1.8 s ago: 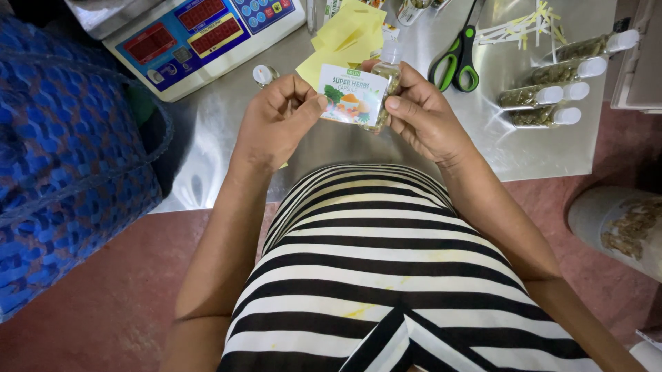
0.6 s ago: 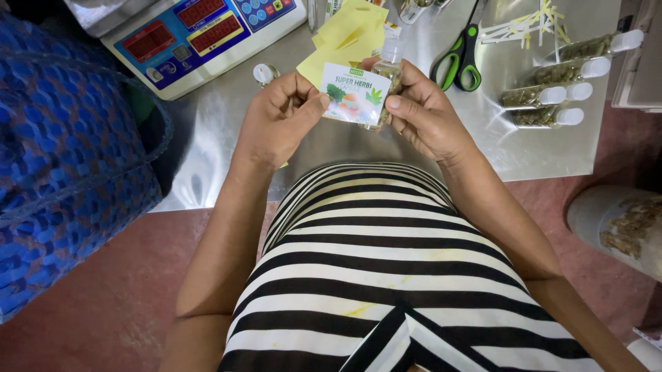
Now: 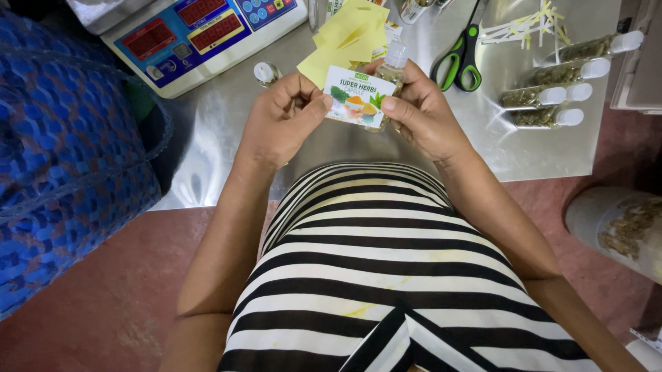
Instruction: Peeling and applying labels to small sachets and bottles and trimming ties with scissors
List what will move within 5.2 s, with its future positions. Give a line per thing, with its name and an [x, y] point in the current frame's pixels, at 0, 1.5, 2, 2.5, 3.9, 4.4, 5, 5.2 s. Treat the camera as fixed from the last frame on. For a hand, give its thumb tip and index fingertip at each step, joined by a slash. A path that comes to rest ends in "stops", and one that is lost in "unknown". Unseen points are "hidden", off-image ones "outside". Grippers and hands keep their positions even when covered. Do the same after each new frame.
clear capsule bottle with white cap: [388, 83] [377, 102] [385, 114] [400, 131] [354, 97] [349, 114] stops
Super Herbs picture label: [358, 98] [367, 105] [378, 121] [393, 139] [352, 97] [345, 117] [349, 126] [346, 126]
left hand: [328, 99]/[317, 110] [350, 102]/[336, 108] [359, 117]/[357, 118] [371, 138]/[368, 132] [337, 118]/[293, 54] [339, 136]/[313, 76] [347, 132]/[338, 97] [351, 133]/[341, 96]
right hand: [383, 101]/[370, 67] [395, 106]/[375, 74] [406, 121]/[379, 88] [416, 138]/[396, 101] [363, 120]/[365, 81] [350, 134]/[351, 95] [351, 130]/[359, 101] [355, 127]/[363, 104]

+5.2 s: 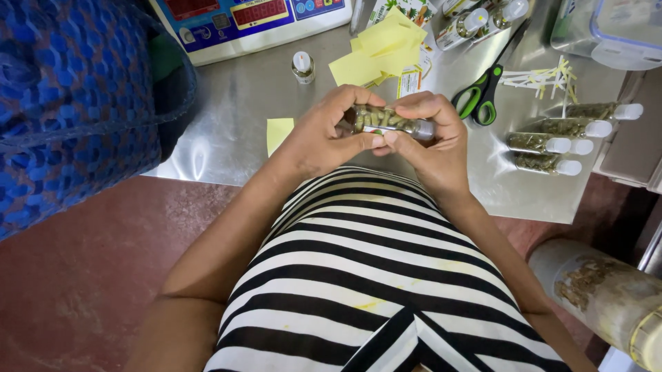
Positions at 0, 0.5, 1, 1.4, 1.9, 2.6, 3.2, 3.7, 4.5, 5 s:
clear capsule bottle with white cap: [387, 123] [388, 127] [376, 154] [379, 145] [371, 127] [366, 127] [378, 127] [372, 132] hidden hidden
Super Herbs picture label: [379, 131] [381, 135] [376, 155] hidden hidden hidden hidden hidden hidden hidden
white text label with yellow and orange edges: [410, 82] [410, 82] [410, 82] [410, 82] [410, 82] [410, 82] [417, 90] [420, 96] [389, 114] [376, 123]
left hand: [383, 139]/[379, 102] [380, 129]/[386, 108] [389, 128]/[380, 135] [385, 147]/[367, 143] [369, 148]/[356, 122] [358, 148]/[350, 108] [381, 147]/[376, 112] [387, 141]/[376, 109] [374, 114]/[374, 96] [368, 122]/[366, 110]
right hand: [388, 134]/[400, 114] [392, 132]/[398, 118] [400, 112]/[396, 101] [396, 117]/[400, 101] [416, 108]/[414, 91] [404, 110]/[409, 96] [402, 115]/[419, 84] [403, 113]/[417, 97] [392, 109]/[404, 108] [371, 133]/[381, 122]

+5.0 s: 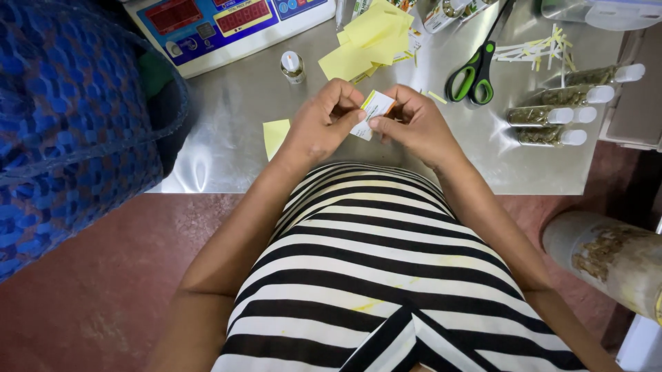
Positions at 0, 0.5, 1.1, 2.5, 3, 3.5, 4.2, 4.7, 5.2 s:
white text label with yellow and orange edges: [371, 114] [359, 107] [353, 96] [366, 113] [375, 125] stops
left hand: [364, 114]/[361, 102] [343, 102]/[337, 100] [337, 100]/[336, 94] [358, 112]/[354, 104] [363, 112]/[363, 111] [361, 114]/[360, 111] [361, 125]/[359, 119] stops
right hand: [369, 125]/[378, 113] [373, 110]/[378, 105] [389, 101]/[391, 83] [367, 108]/[372, 101] [369, 116]/[370, 109] [367, 112]/[368, 109] [368, 118]/[371, 116] stops

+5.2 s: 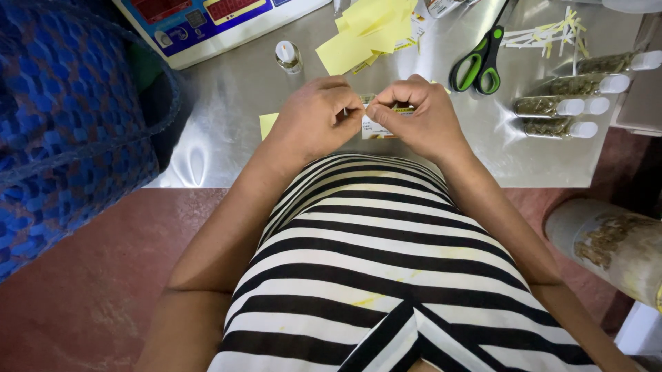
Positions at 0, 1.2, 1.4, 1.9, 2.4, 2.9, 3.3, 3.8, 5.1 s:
clear capsule bottle with white cap: [366, 110] [366, 110] [366, 110] [366, 110] [366, 110] [366, 110] [366, 110] [366, 110] [386, 93]
Super Herbs picture label: hidden hidden hidden [359, 112] [359, 112] [359, 112] [359, 112] [359, 112] [374, 114]
white text label with yellow and orange edges: [376, 126] [369, 124] [367, 126] [382, 101] [364, 132] [394, 82] [362, 103] [339, 107] [359, 104]
yellow label backing paper: hidden hidden hidden hidden hidden [335, 108] [314, 149] stops
left hand: [360, 116]/[355, 115] [361, 109]/[355, 117] [358, 111]/[355, 118] [321, 119]/[319, 113] [363, 116]/[371, 110] [307, 115]/[306, 113] [338, 113]/[335, 97] [326, 103]/[320, 107] [345, 95]/[336, 103]
right hand: [369, 112]/[370, 110] [362, 111]/[364, 105] [363, 107]/[365, 114] [398, 94]/[400, 94] [381, 107]/[380, 112] [422, 70]/[427, 72] [387, 88]/[390, 89] [370, 113]/[378, 79] [382, 102]/[370, 71]

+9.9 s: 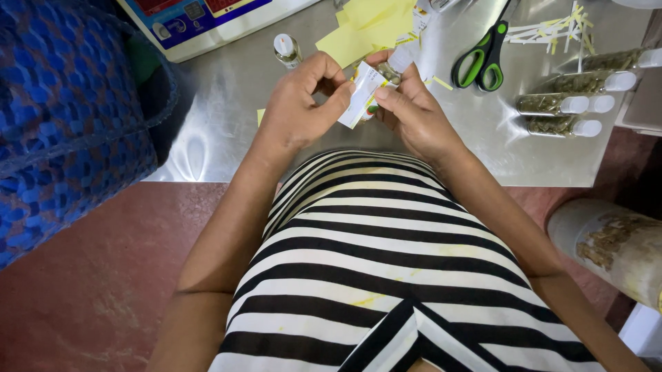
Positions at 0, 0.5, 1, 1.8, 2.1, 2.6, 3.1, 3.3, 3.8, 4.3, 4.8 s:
clear capsule bottle with white cap: [385, 81] [384, 81] [383, 81] [386, 80] [387, 79] [400, 63] [377, 74] [378, 77] [375, 91] [377, 96] [380, 97]
Super Herbs picture label: [371, 109] [372, 109] [371, 109] [372, 109] [372, 108] hidden hidden hidden [367, 82] [371, 90] [373, 91]
white text label with yellow and orange edges: [363, 94] [362, 95] [361, 94] [365, 91] [367, 91] [379, 63] [363, 73] [365, 77] [362, 104] stops
left hand: [349, 89]/[338, 95] [351, 88]/[338, 96] [347, 88]/[337, 94] [354, 90]/[340, 91] [357, 94]/[341, 89] [359, 92]/[342, 44] [365, 94]/[348, 72] [365, 97]/[353, 64] [358, 112]/[354, 63] [366, 122]/[356, 76] [368, 117]/[357, 83]
right hand: [376, 92]/[372, 59] [376, 90]/[371, 59] [375, 91]/[371, 59] [377, 89]/[373, 60] [376, 90]/[373, 64] [396, 74]/[402, 37] [375, 93]/[382, 55] [374, 97]/[387, 58] [369, 117]/[382, 73] [371, 120]/[388, 80] [372, 121]/[391, 87]

